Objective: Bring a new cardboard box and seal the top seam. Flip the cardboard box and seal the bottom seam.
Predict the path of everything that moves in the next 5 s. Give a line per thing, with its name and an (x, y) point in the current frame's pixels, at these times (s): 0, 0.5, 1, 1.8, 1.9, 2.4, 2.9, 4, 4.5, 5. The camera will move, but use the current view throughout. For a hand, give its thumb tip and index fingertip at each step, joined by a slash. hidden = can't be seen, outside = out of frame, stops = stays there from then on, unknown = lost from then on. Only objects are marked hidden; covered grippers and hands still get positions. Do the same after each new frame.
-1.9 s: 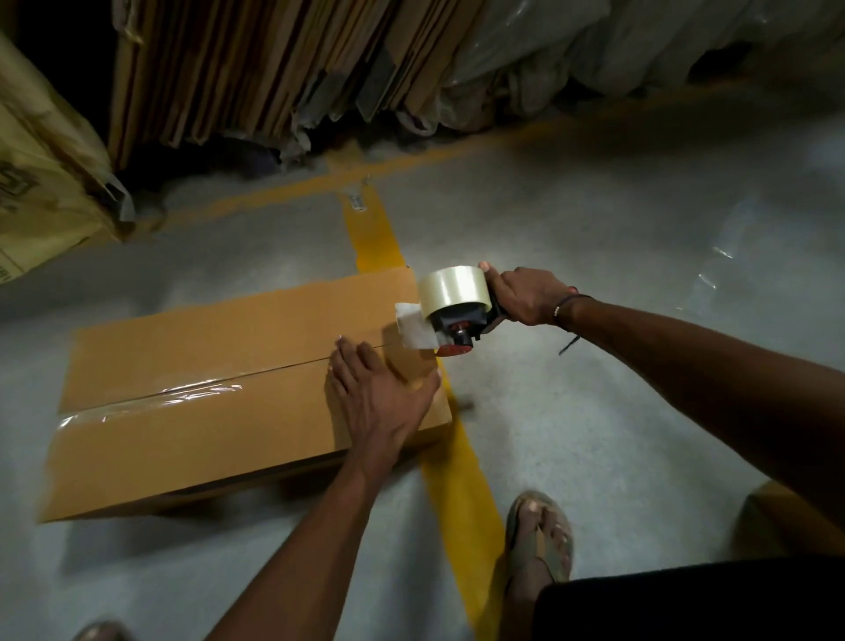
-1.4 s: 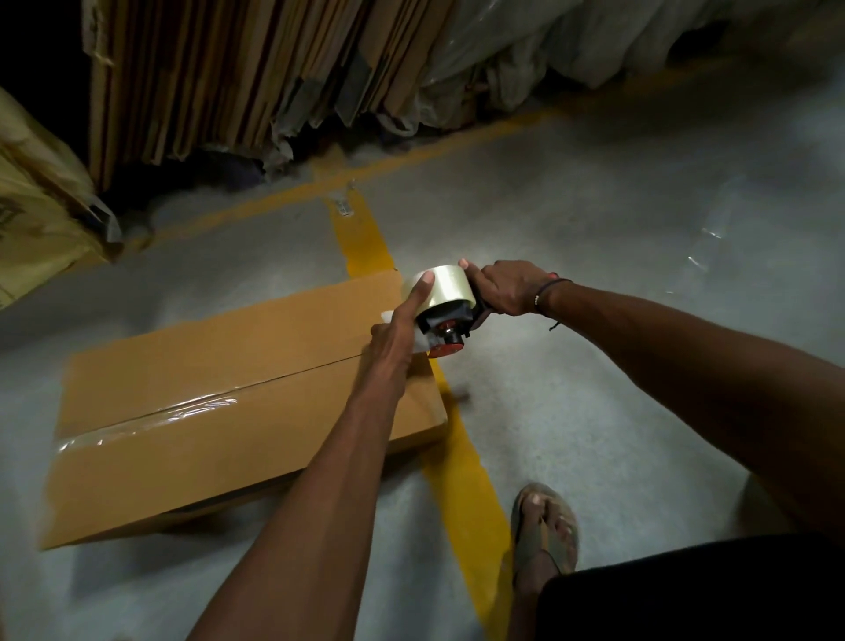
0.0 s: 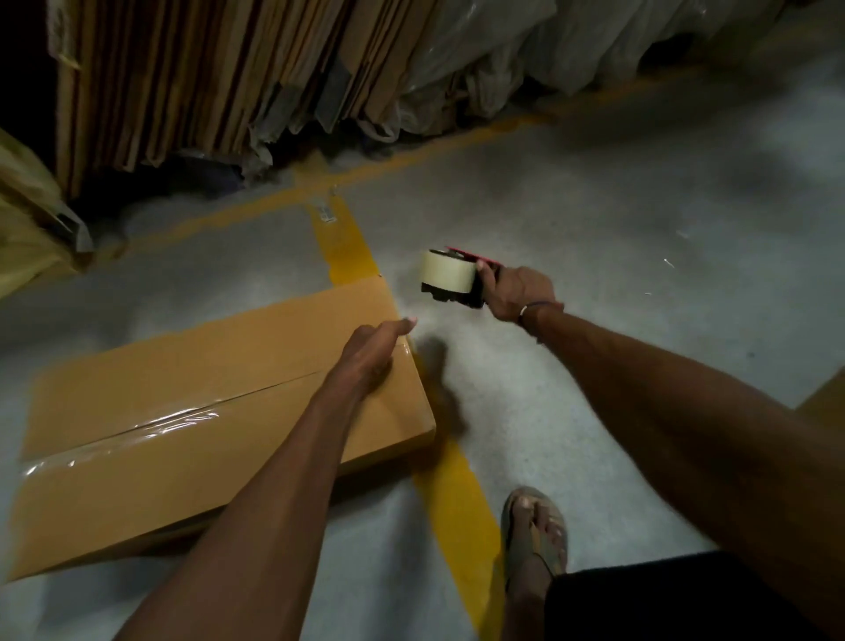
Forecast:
brown cardboard box: (218, 416) (218, 416) (218, 416) (218, 416) (218, 416) (218, 416) (218, 416) (217, 420) (224, 416) (243, 382)
red packing tape dispenser: (457, 278) (469, 349) (466, 371) (465, 387) stops
left hand: (416, 317)/(393, 334) (409, 398)/(376, 355) (411, 400)/(376, 356) (358, 416)/(336, 359) (333, 417)/(316, 363) (221, 455)/(191, 407) (105, 513)/(86, 455) (194, 511)/(139, 504) (302, 475)/(232, 475) (241, 470)/(185, 437)
right hand: (483, 265)/(501, 283) (473, 388)/(486, 390) (482, 387)/(492, 380) (336, 371)/(337, 344) (330, 385)/(337, 350) (290, 411)/(298, 357) (202, 460)/(215, 401) (339, 371)/(357, 321) (321, 327)/(328, 289) (359, 389)/(383, 346)

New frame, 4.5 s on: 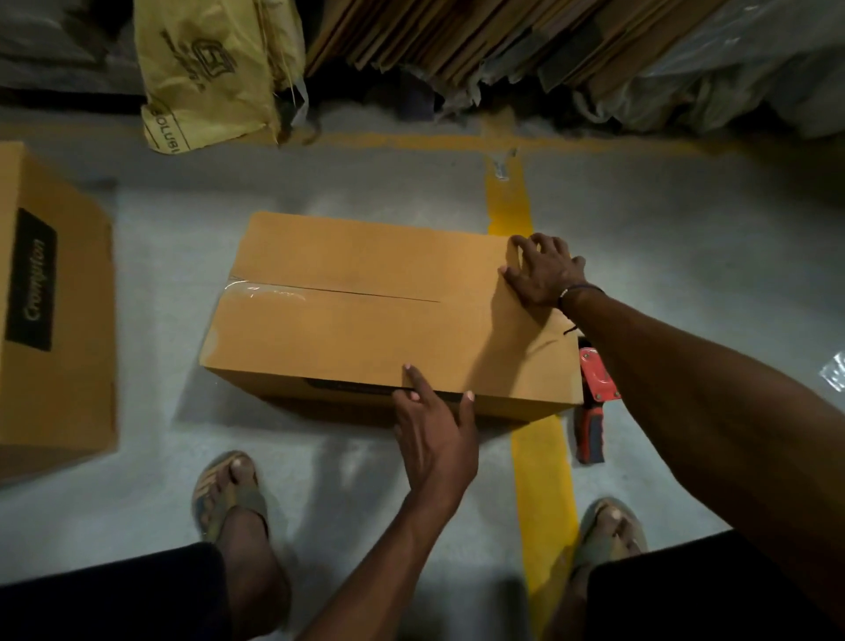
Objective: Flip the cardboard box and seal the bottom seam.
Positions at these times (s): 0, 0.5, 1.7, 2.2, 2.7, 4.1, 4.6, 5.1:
brown cardboard box: (393, 312) (422, 290) (471, 287) stops
red packing tape dispenser: (595, 387) (595, 387) (604, 361) (660, 315) (635, 364) (554, 397) (545, 391) (534, 398)
left hand: (467, 390)/(402, 363) (403, 363)/(363, 315) (530, 411)/(525, 372) (521, 379)/(515, 365) (467, 398)/(489, 455) (409, 442)/(413, 455) (387, 435)/(388, 447) (393, 431)/(394, 446)
right hand: (503, 269)/(517, 238) (528, 339)/(558, 310) (611, 375)/(591, 409) (750, 335)/(651, 384) (833, 395)/(647, 506) (630, 361)/(620, 460) (602, 362)/(605, 439) (588, 366)/(604, 443)

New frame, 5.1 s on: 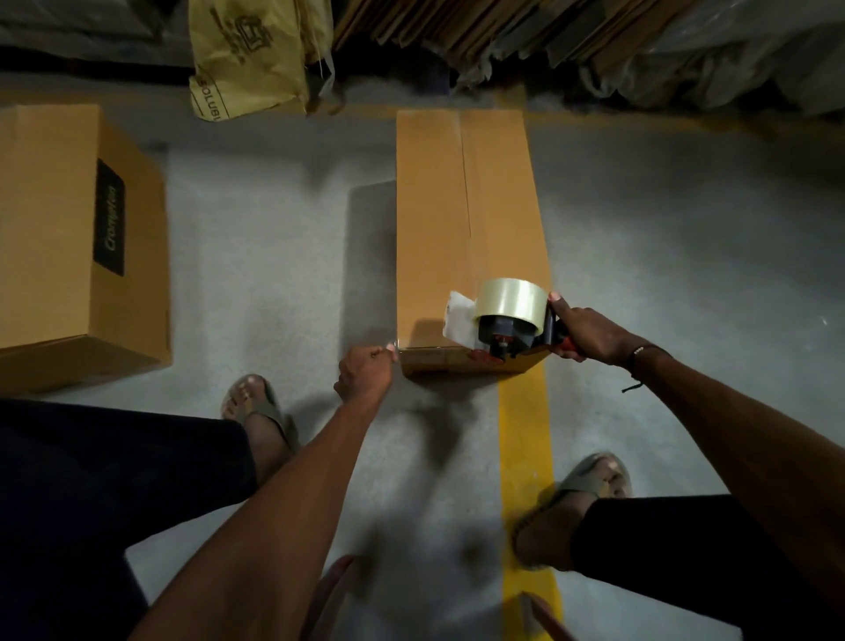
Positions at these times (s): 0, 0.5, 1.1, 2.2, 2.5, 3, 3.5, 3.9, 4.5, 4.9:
red packing tape dispenser: (508, 321) (500, 325) (533, 324) (590, 320) (598, 319) (588, 315) (585, 323) (600, 294) (582, 341) (574, 355)
left hand: (394, 346)/(394, 359) (409, 328)/(394, 331) (443, 337)/(401, 327) (581, 292)/(559, 324) (646, 312)/(589, 318) (644, 296)/(567, 305) (621, 298)/(593, 324) (617, 304)/(565, 316) (515, 342)/(532, 333) (520, 344)/(532, 331)
right hand: (551, 292)/(563, 357) (546, 298)/(556, 343) (577, 288)/(591, 329) (639, 289)/(655, 334) (644, 290)/(656, 334) (637, 283)/(645, 331) (629, 290)/(645, 330) (657, 265)/(681, 302) (584, 374)/(593, 385) (573, 381)/(586, 388)

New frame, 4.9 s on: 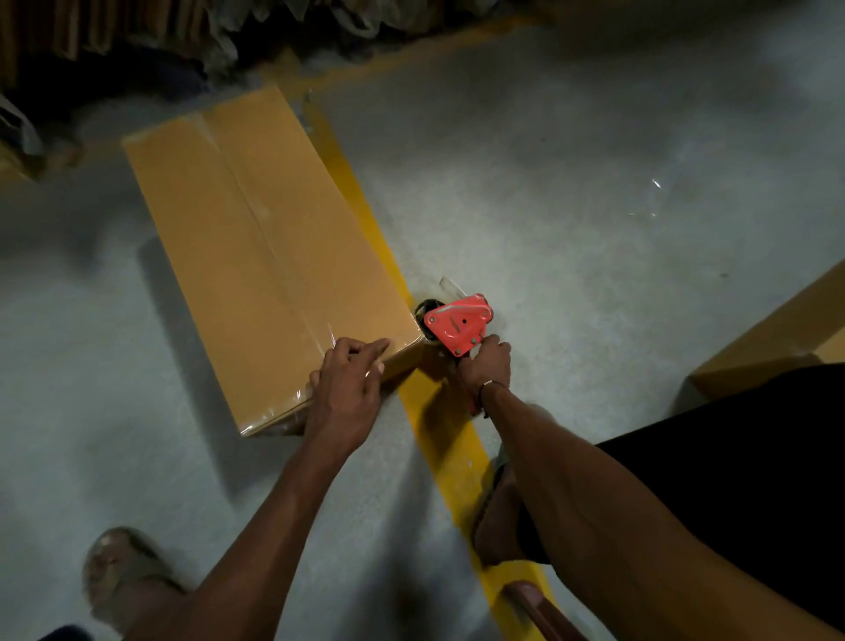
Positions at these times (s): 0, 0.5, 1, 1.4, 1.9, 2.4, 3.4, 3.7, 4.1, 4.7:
left hand: (376, 362)/(385, 339) (384, 381)/(389, 346) (356, 405)/(369, 367) (329, 432)/(359, 378) (307, 453)/(334, 410) (279, 424)/(271, 408) (271, 432)/(243, 399) (250, 439)/(241, 404) (237, 446)/(233, 443) (276, 390)/(249, 413)
right hand: (462, 356)/(479, 355) (414, 324)/(419, 328) (394, 325)/(390, 323) (378, 356)/(377, 342) (385, 355)/(356, 342) (321, 400)/(312, 367) (306, 406)/(300, 369) (310, 401)/(300, 364) (310, 403)/(298, 362) (313, 416)/(301, 367)

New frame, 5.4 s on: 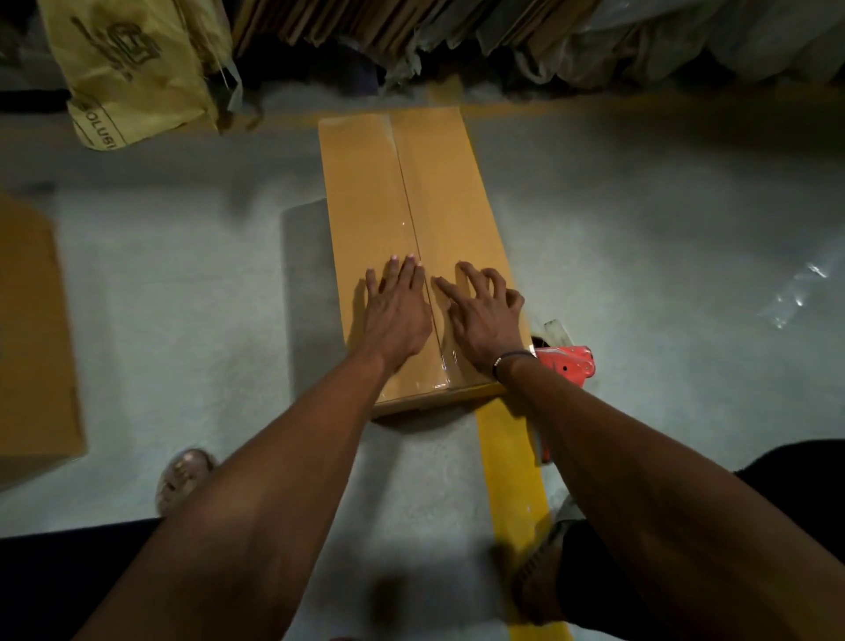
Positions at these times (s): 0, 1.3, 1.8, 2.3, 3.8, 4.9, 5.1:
brown cardboard box: (416, 258) (420, 274) (426, 269) (380, 320) (384, 298) (439, 264) (440, 260)
left hand: (426, 300)/(417, 260) (365, 339)/(332, 312) (365, 275)/(332, 274) (360, 360)/(351, 383) (291, 399)/(261, 425) (378, 395)/(364, 348) (382, 374)/(366, 344)
right hand: (453, 306)/(442, 278) (476, 347)/(512, 312) (472, 258)/(502, 247) (409, 277)/(440, 238) (416, 351)/(430, 317) (504, 377)/(532, 349) (515, 360)/(525, 362)

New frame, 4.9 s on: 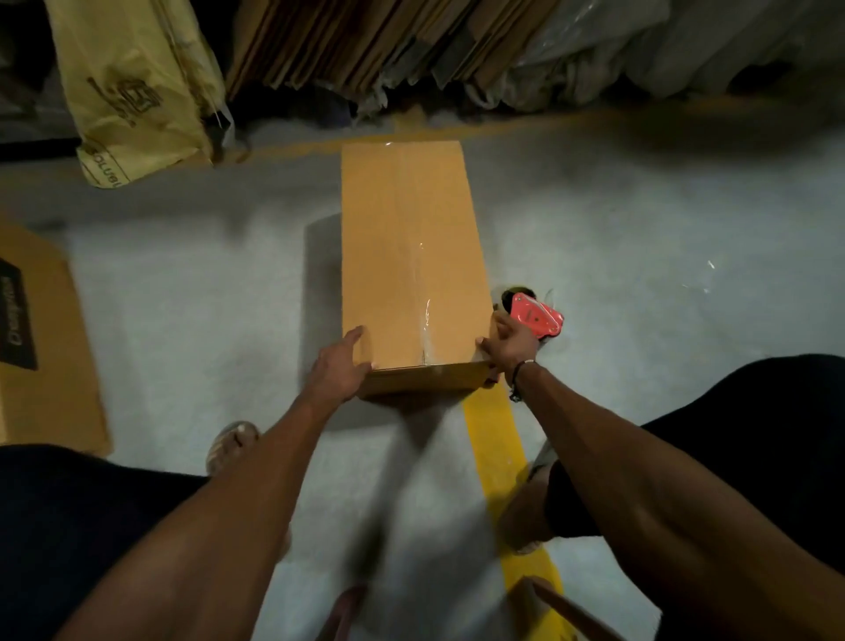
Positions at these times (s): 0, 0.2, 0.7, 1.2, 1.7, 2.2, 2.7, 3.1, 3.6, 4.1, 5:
red packing tape dispenser: (531, 315) (531, 315) (533, 316) (539, 307) (526, 229) (463, 299) (484, 295) (471, 323) (432, 347) (484, 341) (448, 337)
left hand: (372, 364)/(357, 328) (374, 346)/(359, 325) (445, 343)/(448, 321) (448, 342)/(453, 323) (423, 302)/(427, 302) (392, 338)/(411, 367) (362, 374)/(396, 368) (378, 384)/(390, 371) (353, 382)/(364, 381) (334, 366)/(341, 383) (338, 360)/(339, 375)
right hand: (474, 342)/(495, 320) (482, 328)/(491, 331) (516, 317)/(512, 333) (548, 309)/(525, 331) (593, 225)/(528, 279) (549, 298)/(477, 373) (543, 297)/(493, 394) (525, 318)/(493, 407) (492, 322)/(489, 415) (528, 310)/(527, 374) (482, 305)/(501, 364)

